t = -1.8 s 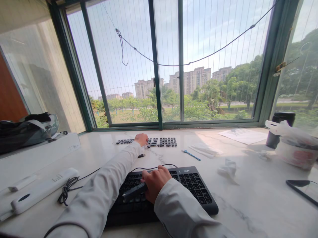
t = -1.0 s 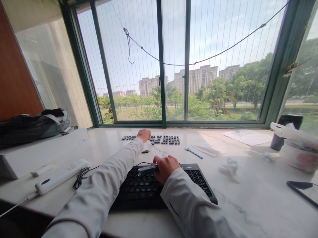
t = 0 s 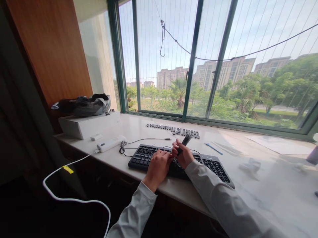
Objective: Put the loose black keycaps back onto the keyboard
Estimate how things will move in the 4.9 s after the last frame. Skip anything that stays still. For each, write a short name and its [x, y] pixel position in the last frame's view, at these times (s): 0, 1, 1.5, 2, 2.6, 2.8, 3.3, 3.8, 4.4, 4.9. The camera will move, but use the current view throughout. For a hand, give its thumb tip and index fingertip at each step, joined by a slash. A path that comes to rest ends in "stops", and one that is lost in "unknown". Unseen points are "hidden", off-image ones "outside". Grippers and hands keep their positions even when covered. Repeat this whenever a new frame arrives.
dark keycap puller tool: [184, 143] [183, 143] [181, 142] [181, 144] [181, 144] [180, 148] [178, 144] [172, 146] [173, 146] [178, 143]
black keycap: hidden hidden hidden hidden hidden hidden [158, 156] [159, 157] [160, 155] [165, 126]
left hand: [173, 158]/[174, 158] [170, 157]/[169, 160] [169, 158]/[171, 159] [171, 159]/[172, 160] [171, 160]/[173, 160] [170, 159]/[171, 158] [165, 151]/[167, 151] [165, 154]/[167, 149] [167, 153]/[167, 148] [170, 126]/[169, 125]
right hand: [176, 139]/[176, 148] [173, 140]/[177, 147] [172, 139]/[176, 149] [172, 142]/[177, 154] [169, 145]/[175, 156] [168, 147]/[174, 159] [170, 144]/[174, 151] [166, 149]/[169, 155] [168, 148]/[170, 154] [180, 142]/[181, 143]

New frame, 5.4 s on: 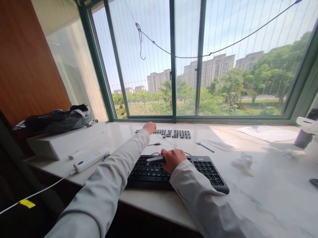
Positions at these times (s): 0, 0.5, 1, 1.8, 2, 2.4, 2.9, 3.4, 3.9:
dark keycap puller tool: [157, 160] [149, 167] [149, 166] [150, 166] [152, 163] [162, 152] [175, 140] [169, 147] [166, 149]
left hand: [157, 130]/[155, 130] [160, 134]/[159, 132] [161, 133]/[158, 135] [160, 133]/[158, 134] [160, 132]/[157, 133] [158, 133]/[157, 132] [151, 163]/[155, 162] [154, 169]/[157, 167] [149, 171]/[156, 168]
right hand: [161, 156]/[163, 156] [156, 163]/[158, 161] [157, 162]/[158, 161] [157, 161]/[159, 160] [159, 159]/[160, 159] [164, 150]/[164, 150] [164, 139]/[165, 145] [158, 142]/[160, 150] [156, 143]/[159, 153]

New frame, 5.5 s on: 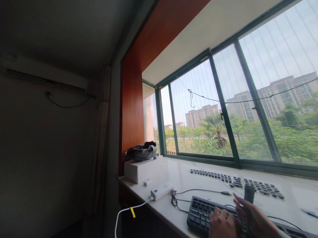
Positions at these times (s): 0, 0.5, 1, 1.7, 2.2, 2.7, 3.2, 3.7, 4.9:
dark keycap puller tool: [248, 200] [248, 199] [249, 197] [250, 198] [251, 199] [245, 195] [248, 201] [250, 202] [243, 194]
left hand: [230, 222]/[238, 223] [230, 224]/[241, 226] [230, 222]/[240, 223] [232, 223]/[240, 225] [232, 224]/[239, 226] [235, 224]/[238, 224] [241, 229]/[239, 225] [240, 228]/[239, 225] [227, 214]/[231, 210]
right hand: [231, 197]/[232, 197] [229, 193]/[237, 204] [233, 190]/[242, 204] [232, 191]/[242, 204] [234, 191]/[244, 204] [229, 189]/[241, 205] [229, 195]/[247, 214] [231, 197]/[248, 216] [229, 191]/[239, 203]

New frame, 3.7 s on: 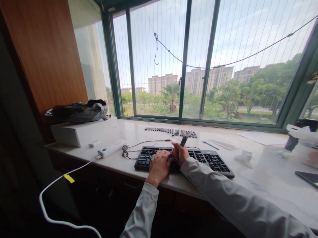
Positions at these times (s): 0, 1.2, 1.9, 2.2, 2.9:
dark keycap puller tool: [183, 143] [181, 139] [170, 149] [170, 149] [185, 147]
black keycap: hidden [164, 155] [161, 153] [161, 154] [169, 144]
left hand: [173, 158]/[172, 157] [167, 153]/[170, 150] [166, 153]/[166, 151] [167, 153]/[167, 151] [177, 143]/[175, 141]
right hand: [172, 142]/[179, 151] [171, 139]/[176, 145] [166, 150]/[167, 153] [166, 150]/[168, 152] [180, 144]/[183, 147]

